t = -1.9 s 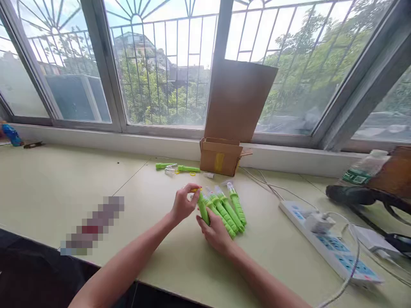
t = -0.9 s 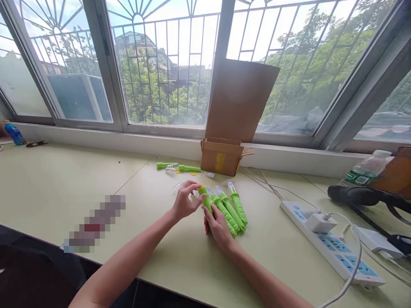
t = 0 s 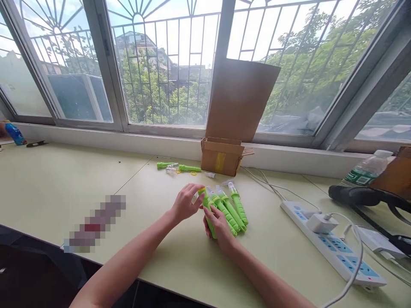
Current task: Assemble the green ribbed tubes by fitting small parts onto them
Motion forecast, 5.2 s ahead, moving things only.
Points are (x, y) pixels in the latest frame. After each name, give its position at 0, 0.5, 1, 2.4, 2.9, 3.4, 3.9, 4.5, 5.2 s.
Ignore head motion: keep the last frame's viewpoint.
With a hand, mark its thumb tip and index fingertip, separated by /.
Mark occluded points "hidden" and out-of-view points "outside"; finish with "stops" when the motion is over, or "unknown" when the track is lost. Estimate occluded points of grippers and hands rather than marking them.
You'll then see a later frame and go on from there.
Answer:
left hand: (202, 196)/(206, 190) (200, 192)/(205, 188) (200, 193)/(205, 189) (205, 193)/(204, 192) (206, 196)/(200, 193) stops

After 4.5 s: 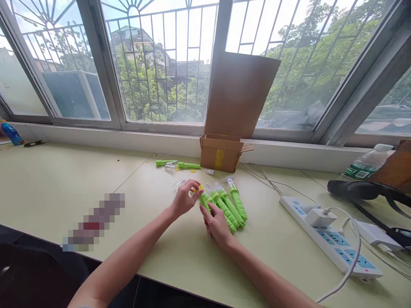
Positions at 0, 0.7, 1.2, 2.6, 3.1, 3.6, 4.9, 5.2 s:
left hand: (203, 190)/(200, 192) (203, 188)/(197, 190) (205, 193)/(195, 191) (206, 198)/(197, 193) (208, 195)/(196, 193) (209, 196)/(198, 192) (210, 200)/(199, 193) (209, 202)/(199, 194)

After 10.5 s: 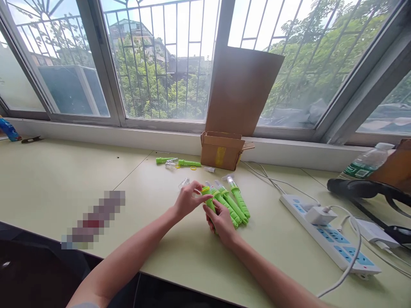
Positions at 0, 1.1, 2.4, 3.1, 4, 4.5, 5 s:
right hand: (204, 207)/(207, 210) (206, 204)/(206, 210) (205, 204)/(205, 209) (211, 199)/(212, 213) (215, 199)/(211, 209) (207, 207)/(207, 198) (206, 207)/(205, 203)

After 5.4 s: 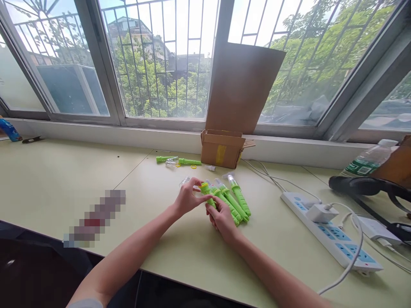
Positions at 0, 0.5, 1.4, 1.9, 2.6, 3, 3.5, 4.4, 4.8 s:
right hand: (206, 204)/(205, 202) (206, 205)/(205, 204) (206, 205)/(208, 209) stops

